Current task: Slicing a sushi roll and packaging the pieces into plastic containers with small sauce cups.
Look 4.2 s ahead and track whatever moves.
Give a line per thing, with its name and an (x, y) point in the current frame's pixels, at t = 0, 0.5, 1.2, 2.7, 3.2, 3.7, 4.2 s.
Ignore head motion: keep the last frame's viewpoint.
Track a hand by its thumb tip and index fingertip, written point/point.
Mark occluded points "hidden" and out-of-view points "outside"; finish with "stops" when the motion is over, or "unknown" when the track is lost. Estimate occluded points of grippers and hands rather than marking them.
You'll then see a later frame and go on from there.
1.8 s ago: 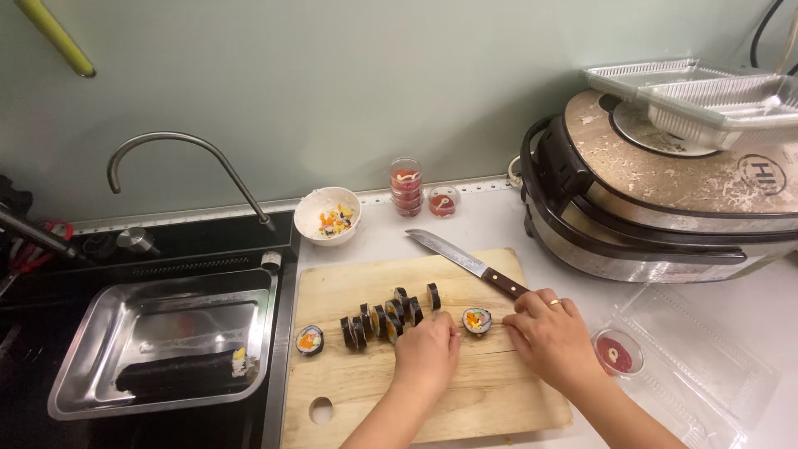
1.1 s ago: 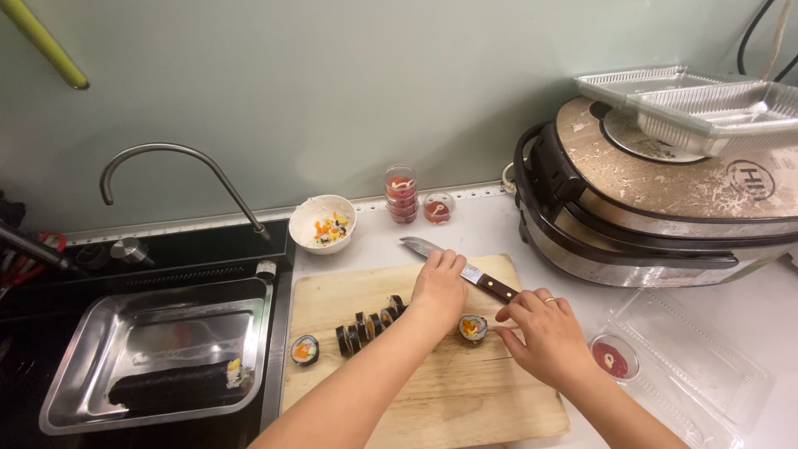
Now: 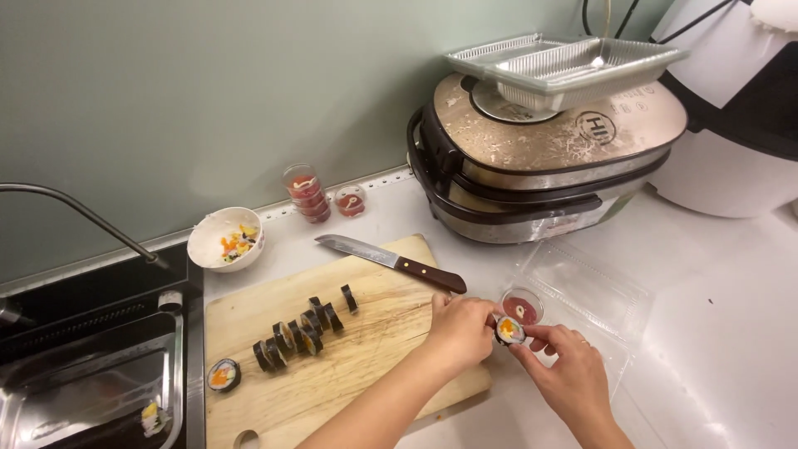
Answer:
sushi slice: hidden hidden hidden (399, 355) (556, 335) (550, 326) (550, 326)
left hand: (486, 329)/(502, 309) (486, 327)/(492, 323) (381, 282)/(387, 269) (380, 315)/(385, 305) (485, 331)/(483, 319) (481, 339)/(479, 331) (252, 322)/(258, 314)
right hand: (514, 348)/(526, 334) (513, 345)/(527, 335) (438, 322)/(452, 298) (403, 372)/(388, 309) (552, 352)/(569, 288) (543, 343)/(554, 293) (324, 359)/(285, 316)

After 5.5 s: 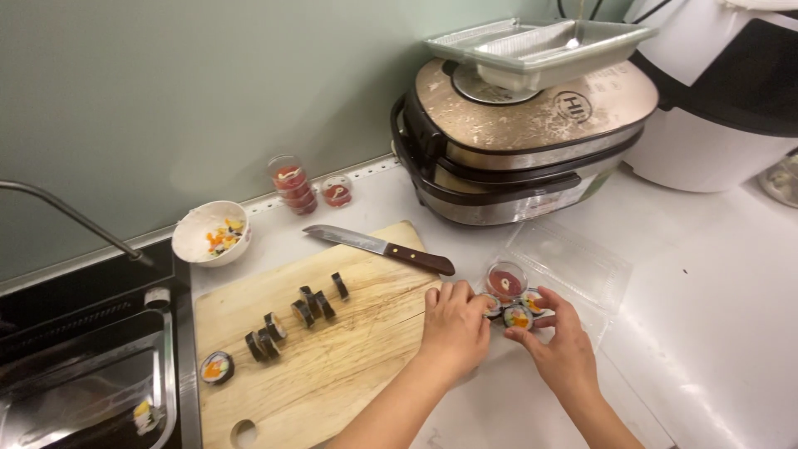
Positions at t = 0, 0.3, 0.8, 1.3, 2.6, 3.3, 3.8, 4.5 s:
sushi slice: (491, 306) (491, 306) (491, 306) (598, 323) outside outside outside hidden
sushi slice: (534, 301) (534, 301) (534, 301) (652, 310) outside outside outside hidden
sushi slice: (517, 319) (520, 322) (520, 322) (633, 336) outside outside outside hidden
clear plastic clamshell container: (561, 284) (561, 284) (554, 302) (662, 290) outside outside outside hidden
small cup of red sauce: (505, 281) (505, 281) (505, 281) (610, 291) outside outside outside hidden
left hand: (484, 324)/(490, 309) (486, 320)/(474, 274) (503, 337)/(479, 286) (575, 319)/(568, 294) outside outside outside (711, 197)/(716, 210)
right hand: (506, 333)/(543, 291) (554, 318)/(576, 288) (600, 316)/(635, 301) (757, 320)/(747, 309) outside outside unknown

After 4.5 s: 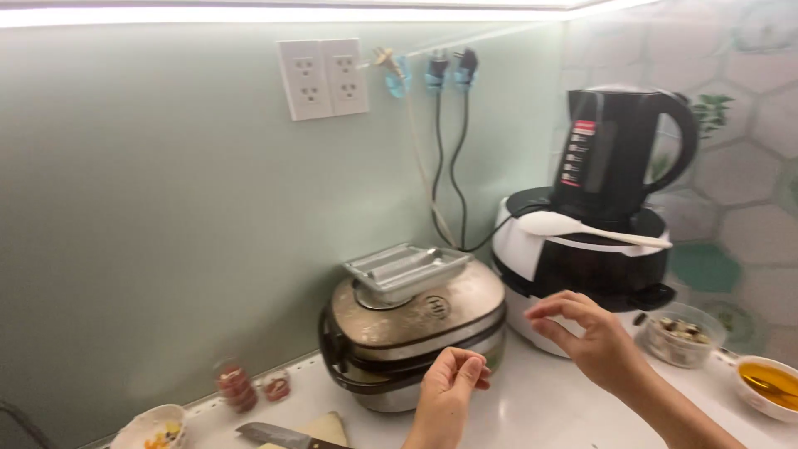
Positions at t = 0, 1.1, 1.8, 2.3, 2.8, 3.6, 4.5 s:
clear plastic clamshell container: (409, 266) (386, 261) (404, 200) outside hidden hidden outside
small cup of red sauce: (231, 375) (231, 375) (231, 375) (231, 375) (231, 375) (249, 392) outside
left hand: (473, 357)/(483, 366) (394, 281)/(362, 282) (387, 285)/(357, 289) outside/(384, 446) outside outside outside
right hand: (537, 330)/(530, 319) (402, 271)/(402, 278) (389, 230)/(396, 212) outside (322, 444)/(339, 427) (260, 376)/(266, 381) outside

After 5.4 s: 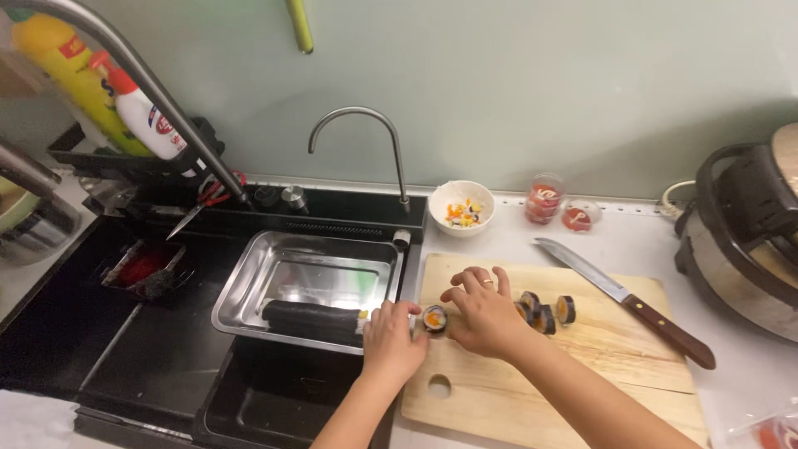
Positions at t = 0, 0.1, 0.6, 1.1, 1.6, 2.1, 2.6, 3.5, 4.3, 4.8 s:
sushi slice: (434, 319) (433, 319) (526, 329) outside outside outside outside (769, 445) stops
sushi slice: hidden hidden hidden hidden hidden hidden hidden (531, 317) (771, 438) outside
left hand: (418, 331)/(413, 309) (428, 339)/(416, 311) (513, 333)/(514, 316) (764, 446)/(777, 447) (768, 440)/(785, 439) (771, 448)/(761, 433) (766, 444)/(758, 424) (487, 290)/(492, 283) (649, 372)/(665, 362) outside
right hand: (452, 333)/(443, 299) (441, 328)/(437, 302) (528, 354)/(546, 327) outside outside outside outside (564, 348)/(561, 289) (725, 432)/outside outside

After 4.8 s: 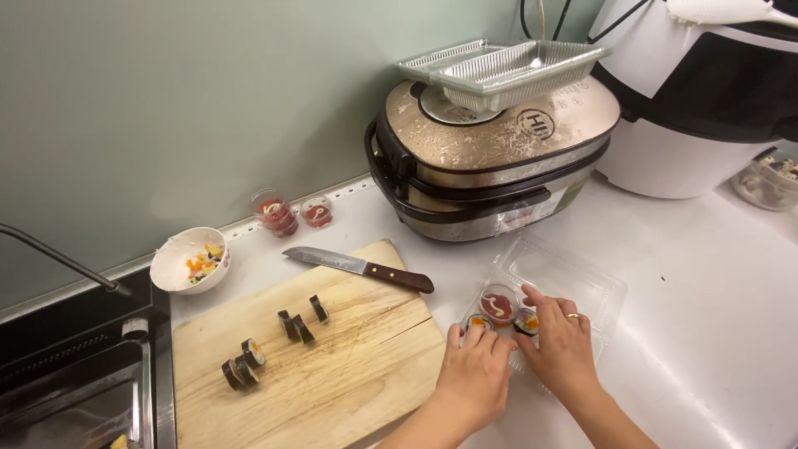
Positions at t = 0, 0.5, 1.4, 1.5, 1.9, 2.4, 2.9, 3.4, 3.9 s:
sushi slice: (288, 326) (288, 326) (272, 330) (278, 339) (334, 374) (409, 342) (511, 343) stops
left hand: (505, 374)/(511, 344) (452, 359)/(458, 333) (192, 358)/(190, 331) (207, 353)/(204, 328) (297, 372)/(302, 353) (369, 369)/(377, 349) (472, 335)/(476, 310) (474, 335)/(476, 310) (463, 320)/(459, 293)
right hand: (519, 340)/(528, 290) (502, 323)/(517, 275) (275, 344)/(247, 301) (280, 356)/(261, 304) (342, 398)/(334, 328) (409, 357)/(410, 299) (496, 350)/(532, 303) (539, 333)/(561, 312) (585, 323)/(606, 302)

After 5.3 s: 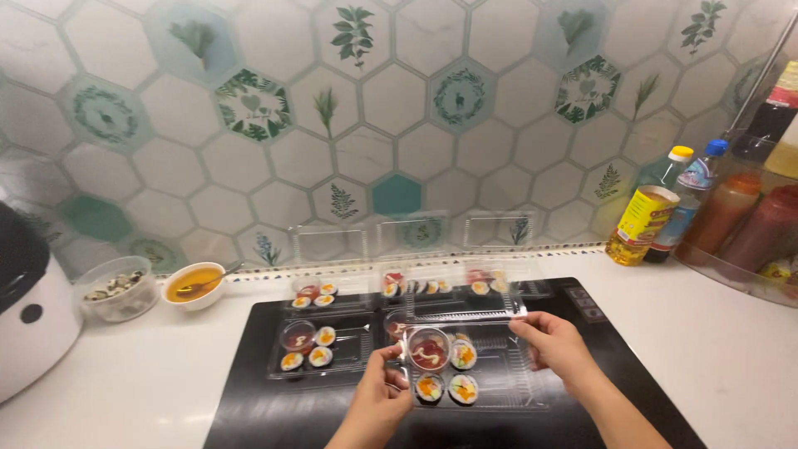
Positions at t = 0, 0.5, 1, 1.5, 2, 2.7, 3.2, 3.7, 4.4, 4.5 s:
clear plastic clamshell container: (471, 334) (564, 363) (546, 368) (533, 355) (524, 319) (516, 305) (515, 298) hidden hidden hidden
small cup of red sauce: (428, 349) (531, 378) (523, 391) (515, 384) (495, 325) (491, 309) (487, 287) hidden hidden hidden
sushi slice: (428, 388) (539, 409) (529, 417) (513, 382) (498, 351) (492, 332) (492, 306) hidden hidden hidden
sushi slice: (463, 354) (560, 383) (550, 393) (544, 387) (517, 329) (510, 315) (506, 296) hidden hidden hidden
sushi slice: (463, 389) (570, 407) (558, 411) (539, 376) (523, 345) (515, 329) (510, 303) hidden hidden hidden
left hand: (409, 394)/(399, 352) (539, 402)/(507, 374) (497, 292)/(501, 277) (487, 285)/(494, 265) (488, 282)/(495, 265) (481, 284)/(488, 265) (467, 278)/(460, 286) (109, 385)/(125, 385) unknown
right hand: (514, 324)/(514, 326) (600, 362)/(598, 362) (585, 358)/(589, 346) (582, 357)/(582, 334) (549, 306)/(553, 288) (542, 294)/(546, 276) (493, 273)/(495, 260) (170, 363)/(165, 357) unknown

